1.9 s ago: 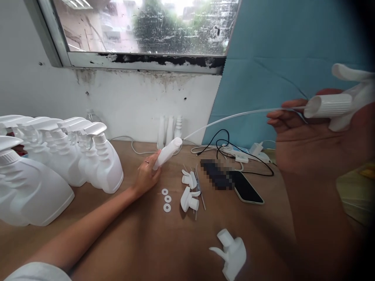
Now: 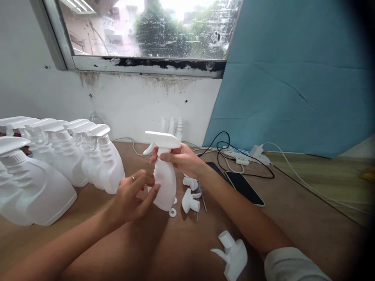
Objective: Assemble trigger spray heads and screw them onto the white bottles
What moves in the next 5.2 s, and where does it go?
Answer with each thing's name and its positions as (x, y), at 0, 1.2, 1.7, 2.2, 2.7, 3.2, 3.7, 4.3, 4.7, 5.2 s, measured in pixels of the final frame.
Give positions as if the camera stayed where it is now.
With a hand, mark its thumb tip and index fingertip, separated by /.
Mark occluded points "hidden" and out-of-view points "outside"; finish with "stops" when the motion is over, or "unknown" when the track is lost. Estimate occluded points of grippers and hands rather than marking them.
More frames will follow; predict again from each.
white plastic bottle: (165, 184) (159, 189) (159, 191) (159, 191) (158, 192) (158, 192) (161, 199) (157, 199) stops
white trigger spray head with tube: (163, 142) (161, 147) (161, 148) (160, 148) (160, 149) (161, 149) (163, 154) (160, 152) (161, 154) (160, 155)
left hand: (155, 185)/(155, 185) (165, 144)/(153, 147) (166, 144)/(151, 147) (167, 145)/(153, 148) (168, 147)/(154, 150) (167, 147)/(154, 149) (167, 151)/(154, 152) (166, 149)/(151, 151) (164, 152)/(149, 153) (164, 152)/(148, 152)
right hand: (161, 156)/(155, 151) (161, 162)/(153, 161) (158, 165)/(153, 160) (162, 163)/(154, 159) (161, 164)/(152, 161) (157, 166)/(149, 158) (151, 169)/(150, 168) (159, 163)/(151, 166) (163, 171)/(152, 174) (158, 172)/(149, 176)

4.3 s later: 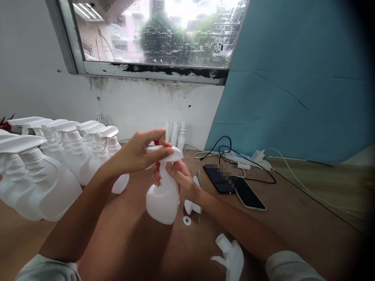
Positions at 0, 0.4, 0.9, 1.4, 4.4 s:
white plastic bottle: (163, 198) (164, 199) (163, 201) (162, 202) (66, 190)
white trigger spray head with tube: (166, 154) (166, 156) (166, 157) (167, 159) (31, 149)
white plastic bottle: (168, 131) (168, 131) (168, 131) (168, 131) (163, 137)
left hand: (175, 151)/(161, 153) (174, 154)/(159, 154) (173, 153)/(158, 153) (167, 140)/(164, 147) (110, 214)/(115, 201)
right hand: (169, 163)/(159, 167) (172, 171)/(160, 174) (167, 172)/(157, 176) (163, 181)/(156, 180) (162, 137)/(162, 131)

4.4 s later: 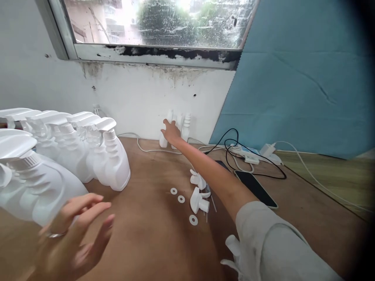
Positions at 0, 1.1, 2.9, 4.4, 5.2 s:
white plastic bottle: (166, 130) (159, 165) stops
white trigger spray head: (198, 201) (200, 202) (175, 226) (178, 226) (179, 229)
white ring gasket: (193, 220) (193, 220) hidden (177, 211) (175, 215)
left hand: (109, 217)/(114, 204) (162, 181)/(149, 164) (180, 232)/(182, 216) (181, 227)/(182, 219) (181, 227)/(182, 219)
right hand: (164, 130)/(164, 123) (204, 217)/(210, 205) unknown

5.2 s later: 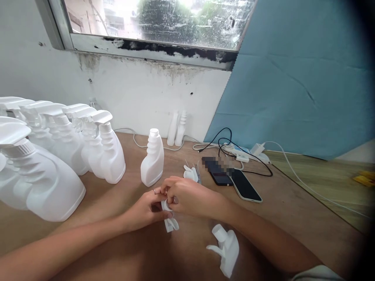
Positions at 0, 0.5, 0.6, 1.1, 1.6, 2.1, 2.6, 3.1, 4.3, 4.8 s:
thin translucent dip tube: hidden hidden hidden hidden hidden hidden hidden (199, 172) (184, 164) (200, 166)
right hand: (173, 204)/(178, 211) (172, 207)/(175, 209) (172, 206)/(175, 209) (171, 205)/(174, 210) (171, 205)/(173, 210) (171, 206)/(175, 212) (196, 175)/(198, 179) (200, 173)/(202, 176) (186, 170)/(182, 169) (186, 186)/(180, 188)

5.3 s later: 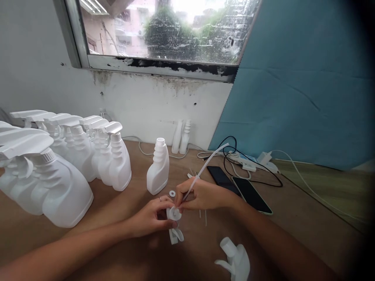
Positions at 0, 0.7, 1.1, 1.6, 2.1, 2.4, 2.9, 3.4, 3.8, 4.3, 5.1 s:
white trigger spray head: (175, 224) (174, 225) (174, 226) (175, 225) (174, 225) (175, 225) (176, 225) (176, 225) (175, 219) (173, 220) (297, 143)
thin translucent dip tube: (202, 169) (207, 178) (212, 187) (213, 190) (213, 194) (214, 191) (197, 191) (194, 180) (188, 171) (193, 164) (221, 158)
left hand: (178, 226)/(180, 217) (178, 227)/(179, 218) (178, 228)/(180, 218) (177, 229)/(181, 217) (178, 227)/(181, 218) (178, 226)/(180, 218) (178, 225)/(181, 219) (178, 223)/(180, 220) (178, 219)/(179, 206) (176, 213)/(172, 193) (159, 184)/(149, 168)
right hand: (181, 211)/(180, 210) (180, 212)/(179, 215) (181, 211)/(181, 217) (183, 211)/(180, 218) (183, 211)/(179, 218) (182, 214)/(178, 215) (181, 211)/(181, 213) (180, 212)/(180, 214) (183, 208)/(190, 206) (182, 210)/(173, 212) (264, 157)/(257, 135)

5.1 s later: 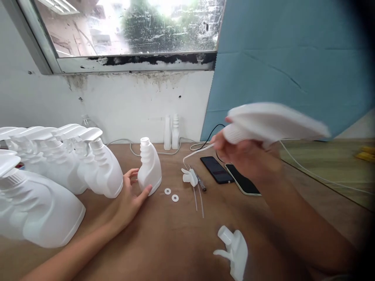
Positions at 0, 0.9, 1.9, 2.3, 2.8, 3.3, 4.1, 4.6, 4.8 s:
white plastic bottle: (149, 169) (150, 169) (154, 183) (159, 194) (161, 197) (166, 196) (163, 201) (159, 206) (158, 205)
white trigger spray head: (267, 125) (351, 82) (194, 81) (165, 144) (166, 152) (169, 158) (161, 155) (153, 156) (152, 156)
thin translucent dip tube: (198, 151) (223, 131) (166, 131) hidden hidden hidden hidden hidden hidden
left hand: (150, 186)/(138, 171) (156, 158)/(139, 133) (164, 162)/(166, 155) (169, 167)/(172, 155) (170, 168)/(170, 159) (175, 173)/(172, 165) (138, 163)/(149, 147) (158, 154)/(162, 147) (159, 156)/(161, 148)
right hand: (238, 144)/(229, 122) (317, 100)/(292, 82) (179, 101)/(172, 106) (153, 161)/(153, 160) (171, 164)/(154, 156) (168, 182)/(153, 145) (153, 170)/(163, 142) (161, 174)/(155, 145) (158, 175)/(150, 158)

